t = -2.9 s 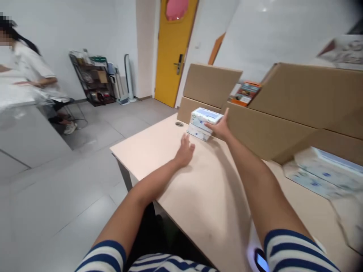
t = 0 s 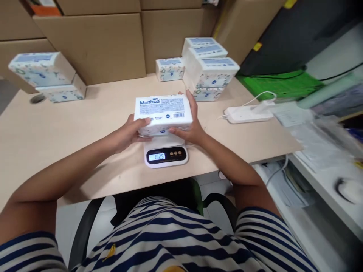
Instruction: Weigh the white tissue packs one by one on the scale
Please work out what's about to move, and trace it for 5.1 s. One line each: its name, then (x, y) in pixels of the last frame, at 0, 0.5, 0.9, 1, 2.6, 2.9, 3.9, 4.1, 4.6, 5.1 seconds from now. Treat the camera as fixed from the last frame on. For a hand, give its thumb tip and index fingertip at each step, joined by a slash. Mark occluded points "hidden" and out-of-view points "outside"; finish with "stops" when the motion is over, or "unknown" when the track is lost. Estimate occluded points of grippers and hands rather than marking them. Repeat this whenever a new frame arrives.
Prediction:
white tissue pack: (163, 114) (166, 122) (167, 121) (167, 119) (167, 124) (140, 137) (52, 115) (50, 112) (50, 107) (50, 107)
white tissue pack: (170, 70) (170, 70) (170, 70) (170, 70) (170, 70) (170, 70) (170, 70) (170, 70) (170, 70) (156, 79)
right hand: (162, 130)/(187, 87) (177, 137)/(172, 105) (179, 129)/(178, 94) (188, 113)/(187, 85) (173, 140)/(175, 100) (145, 147)/(144, 106) (65, 122)/(66, 100) (56, 122)/(63, 98) (132, 78)/(133, 74) (148, 90)/(161, 73)

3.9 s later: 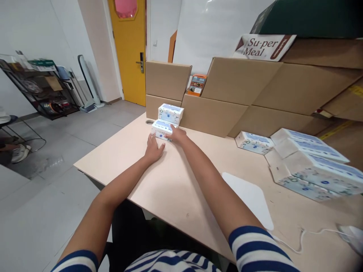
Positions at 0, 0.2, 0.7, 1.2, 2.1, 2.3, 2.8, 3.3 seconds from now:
white tissue pack: (254, 142) (254, 142) (254, 142) (242, 138) (237, 143) (241, 149) (250, 184) (268, 185)
left hand: (165, 144)/(155, 134) (163, 143)/(154, 134) (166, 142)/(158, 135) (166, 144)/(161, 139) (165, 143)/(160, 138) (166, 142)/(161, 138) (168, 144)/(163, 140) (178, 140)/(179, 138)
right hand: (164, 136)/(171, 125) (161, 134)/(171, 123) (229, 132)/(228, 129) (231, 144)/(249, 136) (227, 147)/(234, 133) (234, 157)/(240, 140) (250, 198)/(248, 158) (331, 197)/(311, 159)

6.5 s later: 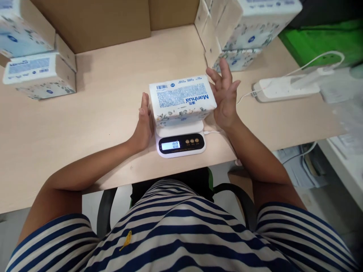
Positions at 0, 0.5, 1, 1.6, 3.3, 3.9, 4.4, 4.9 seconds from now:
white tissue pack: (181, 102) (178, 113) (77, 88) (16, 76) outside stops
white tissue pack: (261, 21) (261, 21) (261, 21) (261, 21) (261, 21) (275, 12) outside (183, 101)
right hand: (239, 85)/(217, 56) (185, 122)/(196, 81) (108, 105)/(84, 45) (33, 85)/(24, 47) (228, 15)/outside unknown

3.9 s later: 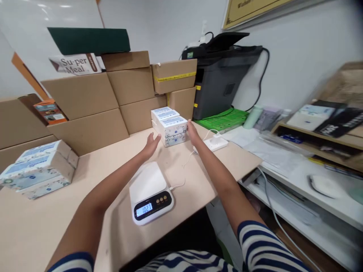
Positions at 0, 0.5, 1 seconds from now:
white tissue pack: (167, 140) (156, 145) (147, 175)
left hand: (160, 135)/(153, 133) (141, 155)/(146, 137) (123, 196)/(129, 173)

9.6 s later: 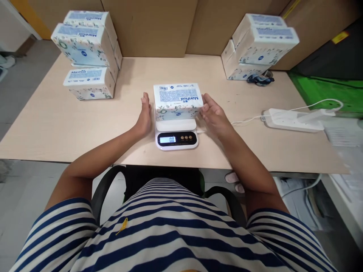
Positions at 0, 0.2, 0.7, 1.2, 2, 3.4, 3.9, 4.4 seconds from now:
white tissue pack: (178, 101) (178, 101) (178, 101) (175, 102) (67, 66) (65, 63) (55, 55) (55, 55)
white tissue pack: (271, 45) (271, 45) (271, 45) (271, 45) (271, 45) (271, 45) (271, 45) (279, 18)
right hand: (200, 105)/(198, 91) (211, 99)/(210, 85) (222, 97)/(232, 80) unknown

